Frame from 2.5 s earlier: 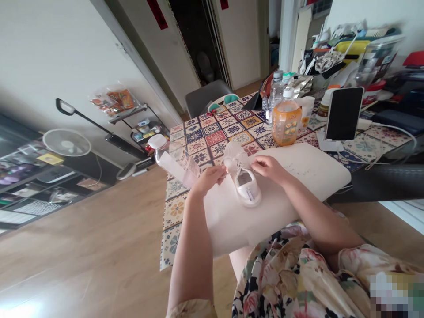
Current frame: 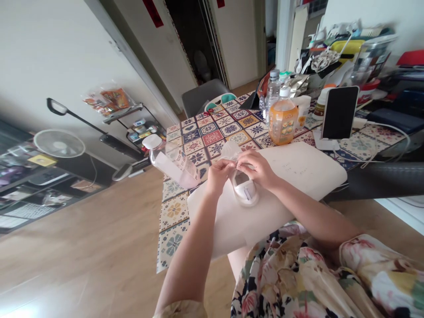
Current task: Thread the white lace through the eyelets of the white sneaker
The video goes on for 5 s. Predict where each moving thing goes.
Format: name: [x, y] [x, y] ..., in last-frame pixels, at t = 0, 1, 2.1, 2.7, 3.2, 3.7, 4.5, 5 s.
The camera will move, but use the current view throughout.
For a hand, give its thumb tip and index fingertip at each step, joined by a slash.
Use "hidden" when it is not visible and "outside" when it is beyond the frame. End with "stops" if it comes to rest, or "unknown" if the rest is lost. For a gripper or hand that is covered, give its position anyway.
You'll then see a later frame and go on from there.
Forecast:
left hand: [236, 163]/[233, 167] [231, 165]/[228, 163] [241, 174]/[234, 174] [217, 162]/[221, 171] [220, 171]/[222, 164] [242, 171]/[237, 171] [237, 167]/[236, 168] [238, 166]/[233, 168]
right hand: [237, 166]/[238, 168] [243, 167]/[242, 162] [244, 175]/[244, 171] [258, 149]/[259, 157] [262, 146]/[261, 147] [242, 168]/[242, 172] [243, 171]/[244, 173] [243, 168]/[241, 170]

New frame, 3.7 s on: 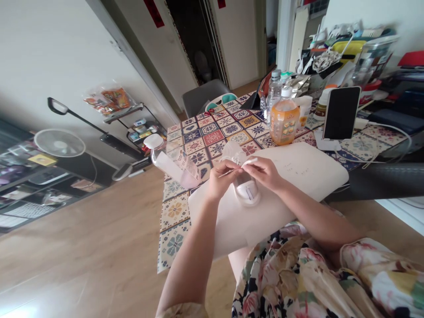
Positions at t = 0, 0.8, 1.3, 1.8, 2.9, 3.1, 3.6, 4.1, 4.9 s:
left hand: [244, 171]/[238, 171] [239, 166]/[237, 168] [240, 166]/[235, 168] [204, 153]/[200, 161] [222, 168]/[223, 171] [225, 165]/[226, 168] [240, 170]/[236, 164] [241, 168]/[236, 167] [239, 167]/[235, 163]
right hand: [244, 168]/[244, 172] [245, 171]/[245, 172] [244, 168]/[243, 170] [280, 139]/[280, 148] [250, 165]/[252, 167] [253, 160]/[255, 169] [239, 166]/[238, 164] stops

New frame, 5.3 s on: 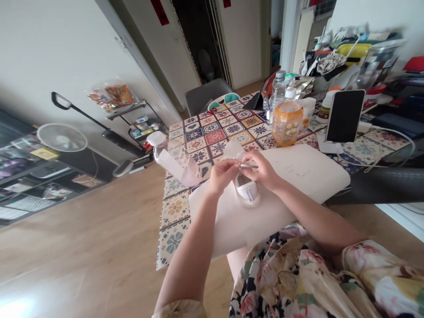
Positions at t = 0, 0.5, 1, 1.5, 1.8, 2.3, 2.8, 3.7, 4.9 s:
white shoelace: [241, 165] [237, 165] [236, 168] [238, 166] [234, 168] [236, 172] [238, 167] [229, 161] [234, 165]
left hand: [241, 165]/[240, 164] [238, 166]/[237, 164] [231, 161]/[224, 157] [228, 164]/[227, 163] [237, 174]/[237, 170] [240, 174]/[238, 171] [236, 168]/[235, 173] [232, 164]/[231, 159] [232, 162]/[227, 164]
right hand: [241, 169]/[240, 166] [240, 172]/[241, 174] [244, 177]/[246, 181] [248, 163]/[245, 162] [234, 168]/[235, 170] [244, 166]/[243, 162] [243, 160]/[245, 165] [234, 160]/[233, 162] [234, 165]/[233, 166]

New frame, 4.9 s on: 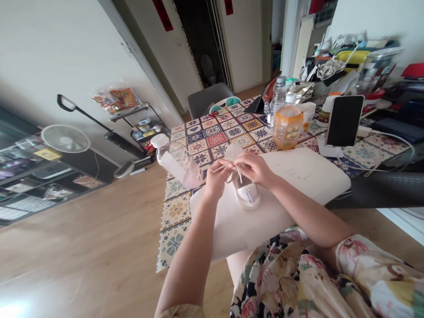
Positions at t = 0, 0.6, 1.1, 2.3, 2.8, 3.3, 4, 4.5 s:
left hand: [234, 165]/[229, 167] [217, 161]/[210, 170] [231, 173]/[229, 182] [240, 169]/[234, 161] [241, 168]/[236, 167] [240, 167]/[236, 165] [237, 166]/[235, 166] [233, 165]/[234, 165]
right hand: [236, 167]/[234, 168] [280, 130]/[279, 141] [246, 164]/[257, 173] [238, 166]/[237, 165] [240, 161]/[240, 160] [237, 166]/[239, 168] [238, 170]/[240, 171] [240, 183]/[246, 182]

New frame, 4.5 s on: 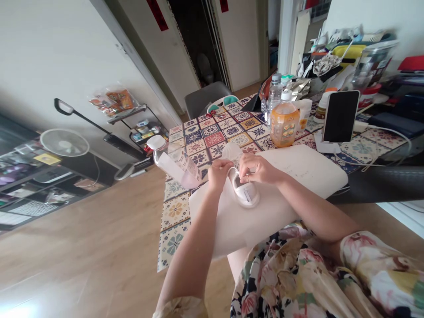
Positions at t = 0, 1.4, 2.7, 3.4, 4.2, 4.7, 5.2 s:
white shoelace: [237, 170] [236, 172] [236, 168] [234, 166] [237, 158] [236, 167] [236, 169]
left hand: [230, 164]/[231, 164] [240, 178]/[233, 176] [239, 169]/[236, 165] [235, 169]/[235, 169] [215, 156]/[213, 164] [218, 161]/[212, 165] [229, 174]/[223, 183]
right hand: [236, 182]/[243, 181] [245, 173]/[245, 172] [237, 169]/[237, 171] [239, 170]/[238, 171] [251, 148]/[250, 153] [270, 136]/[273, 147] [243, 169]/[253, 172]

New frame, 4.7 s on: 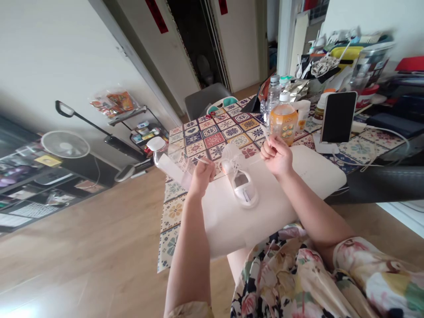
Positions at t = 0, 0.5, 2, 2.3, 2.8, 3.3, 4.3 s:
left hand: [217, 162]/[211, 166] [229, 175]/[223, 184] [222, 164]/[222, 166] [225, 165]/[224, 165] [234, 170]/[232, 169] [235, 164]/[228, 162] [234, 164]/[230, 164]
right hand: [269, 137]/[272, 148] [243, 169]/[252, 173] [263, 142]/[266, 155] [247, 176]/[250, 176] [235, 162]/[234, 163] [231, 165]/[232, 163] [231, 164]/[234, 166]

